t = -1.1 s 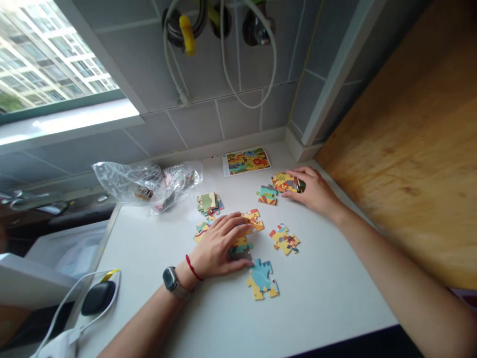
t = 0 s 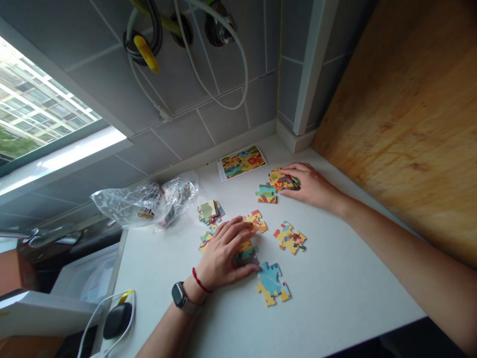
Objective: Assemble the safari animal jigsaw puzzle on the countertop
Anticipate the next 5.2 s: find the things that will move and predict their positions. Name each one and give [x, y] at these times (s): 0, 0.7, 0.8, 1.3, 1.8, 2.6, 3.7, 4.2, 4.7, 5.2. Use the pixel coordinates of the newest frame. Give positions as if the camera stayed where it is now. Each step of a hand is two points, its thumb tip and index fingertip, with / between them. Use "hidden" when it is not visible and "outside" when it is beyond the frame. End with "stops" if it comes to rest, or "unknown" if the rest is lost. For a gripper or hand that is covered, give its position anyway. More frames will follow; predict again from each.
yellow lion cub puzzle piece: [277, 179] [270, 194] [260, 221] [261, 239] [264, 249] [263, 252] [259, 232] [264, 243] [272, 224] [272, 224]
green and yellow crocodile puzzle piece: [291, 182] [304, 180] stops
blue and yellow elephant body puzzle piece: [273, 283] [273, 283] [273, 283] [273, 283] [273, 283] [273, 283] [273, 283] [273, 283] [268, 290] [279, 274]
left hand: [260, 269]/[257, 235] [260, 273]/[256, 238] [259, 267]/[255, 237] [248, 247]/[252, 240] [237, 239]/[251, 230] [236, 239]/[251, 231] [240, 240]/[250, 234] stops
right hand: [280, 190]/[275, 171] [271, 205]/[265, 186] [266, 228]/[257, 210] [269, 255]/[258, 235] [270, 264]/[259, 243] [269, 265]/[257, 246] [265, 225]/[261, 232] [272, 249]/[274, 253] [273, 308]/[269, 281] [283, 287]/[266, 266]

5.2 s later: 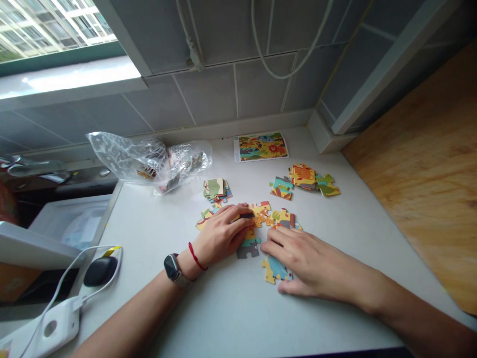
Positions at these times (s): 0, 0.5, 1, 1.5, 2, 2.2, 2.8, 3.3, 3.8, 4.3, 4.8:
blue and yellow elephant body puzzle piece: [276, 268] [280, 262] [281, 262] [286, 257] stops
green and cream foliage puzzle piece: [215, 187] [215, 187] [215, 187] [215, 187] [215, 187] [215, 187] [215, 187] [215, 187] [214, 190] [194, 197] [191, 198]
yellow tree branch puzzle piece: [205, 218] [205, 218] [205, 218] [205, 218] [206, 221] [206, 222] [207, 228] [209, 228] [200, 226] stops
left hand: [247, 226]/[256, 224] [247, 227]/[255, 224] [247, 226]/[253, 225] [239, 224]/[254, 223] [221, 217]/[239, 220] [218, 214]/[235, 221] [204, 235]/[211, 214] [204, 223]/[213, 207] [215, 199]/[221, 178] [199, 204]/[200, 180] [207, 197]/[219, 179]
right hand: [279, 283]/[266, 258] [283, 275]/[277, 259] [284, 270]/[277, 265] [280, 265]/[282, 253] [276, 218]/[281, 225] [277, 214]/[280, 221] [275, 212]/[283, 219] [293, 200]/[279, 213] [288, 207]/[277, 216] [276, 207]/[276, 218] [275, 210]/[276, 220]

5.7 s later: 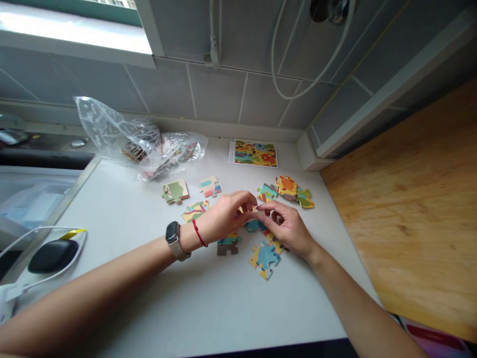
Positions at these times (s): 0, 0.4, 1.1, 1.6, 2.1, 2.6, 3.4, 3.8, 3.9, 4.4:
blue and yellow elephant body puzzle piece: [265, 259] [265, 259] [267, 261] [261, 251] [257, 225] [257, 225] [257, 224] [258, 231] stops
blue and cream elephant head puzzle piece: [255, 222] [275, 206] [260, 213] [270, 220] [262, 207] [256, 202] [255, 203] [259, 209] stops
orange lion mane puzzle piece stack: [287, 187] [287, 187] [287, 187] [287, 187] [287, 187] [287, 187] [287, 187] [306, 186] stops
teal and orange puzzle piece: [268, 193] [268, 193] [268, 193] [268, 193] [268, 193] [268, 193] [268, 193] [286, 184] stops
left hand: [259, 214]/[256, 209] [253, 238]/[262, 216] [253, 282]/[256, 270] [256, 259]/[253, 254] [256, 235]/[249, 223] [254, 229]/[254, 218] [255, 233]/[253, 218] [257, 245]/[256, 224] [256, 244]/[255, 226] [252, 245]/[256, 228]
right hand: [258, 215]/[256, 211] [280, 194]/[281, 196] [265, 205]/[268, 205] [271, 210]/[272, 210] [268, 199]/[264, 200] [259, 203]/[256, 197] [260, 209]/[255, 197] [273, 200]/[270, 190] stops

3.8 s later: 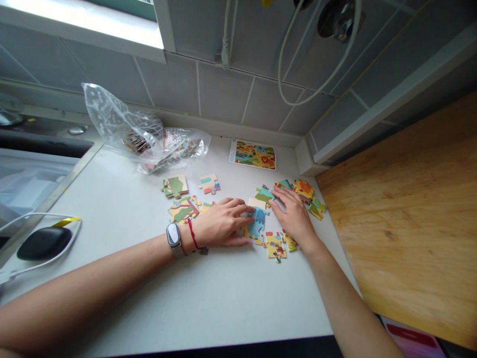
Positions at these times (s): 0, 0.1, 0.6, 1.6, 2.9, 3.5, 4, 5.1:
green and teal crocodile puzzle piece: [264, 195] [264, 196] [267, 196] [276, 211] [276, 210] [276, 210] [276, 208] hidden
left hand: [253, 243]/[253, 223] [252, 242]/[252, 225] [248, 243]/[253, 226] [197, 230]/[221, 209] [230, 255]/[241, 231] [248, 276]/[255, 242] [268, 300]/[263, 240] [275, 325]/[266, 291]
right hand: [271, 201]/[268, 191] [269, 202]/[266, 191] [269, 204]/[267, 193] [276, 195]/[277, 194] [358, 185]/[331, 179] [278, 207]/[277, 193] [278, 215]/[272, 199] [210, 195]/[204, 184]

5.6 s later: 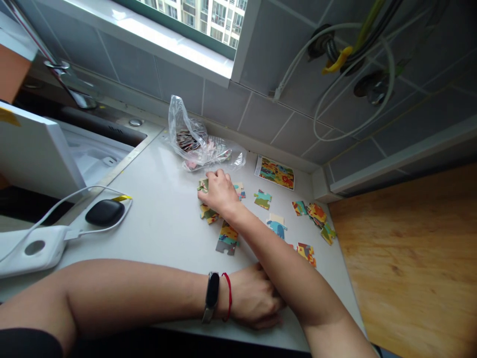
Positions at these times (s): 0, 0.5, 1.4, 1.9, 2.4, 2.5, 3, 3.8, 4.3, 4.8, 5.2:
green and yellow crocodile puzzle piece: [328, 233] [328, 233] [328, 233] [328, 233] [328, 233] [328, 233] [329, 230] [274, 241] [274, 244] [270, 247] [270, 254]
green and cream foliage puzzle piece: [204, 186] [251, 190] [297, 219] [296, 218] [284, 219] [293, 220] [297, 218] stops
left hand: [280, 323]/[279, 301] [285, 324]/[279, 300] [284, 324]/[280, 301] [284, 323]/[280, 301] [285, 321]/[284, 300] [284, 322]/[285, 300] [285, 322]/[291, 302] [284, 321]/[281, 306] [276, 296]/[273, 291] [237, 213]/[242, 210] [257, 209]/[268, 194]
right hand: [201, 192]/[204, 181] [245, 196]/[244, 184] [294, 226]/[293, 213] [289, 221]/[288, 209] [276, 225]/[275, 212] [283, 222]/[282, 210] [318, 234]/[320, 219] [265, 249]/[262, 226] [264, 254]/[260, 236] [260, 258]/[257, 237] [259, 265]/[256, 244]

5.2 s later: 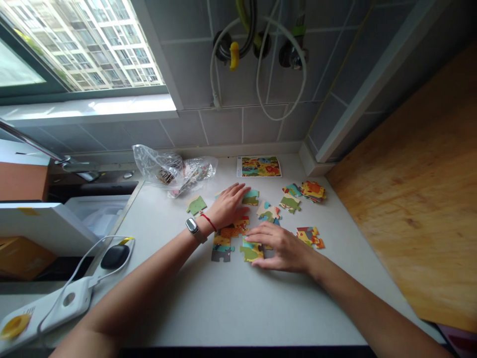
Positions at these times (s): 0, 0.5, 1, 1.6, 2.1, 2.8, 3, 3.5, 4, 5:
green and yellow crocodile puzzle piece: [253, 250] [258, 242] [264, 221] [263, 220] [261, 256] [263, 262] [263, 261] [263, 262] [263, 260] [259, 263]
green and teal crocodile puzzle piece: [251, 197] [241, 206] [254, 265] [245, 242] [244, 262] stops
left hand: [246, 208]/[250, 191] [241, 217]/[240, 202] [251, 276]/[253, 257] [243, 251]/[243, 237] [249, 280]/[243, 255] [244, 280]/[243, 254] [242, 282]/[243, 254] [244, 279]/[244, 254] [244, 292]/[254, 262] [228, 227]/[233, 225]
right hand: [253, 263]/[243, 243] [257, 254]/[249, 235] [265, 231]/[259, 216] [266, 231]/[260, 217] [266, 269]/[251, 249] [265, 274]/[265, 266] [267, 274]/[267, 266] [266, 278]/[262, 264] [263, 246]/[255, 239] [259, 277]/[250, 258]

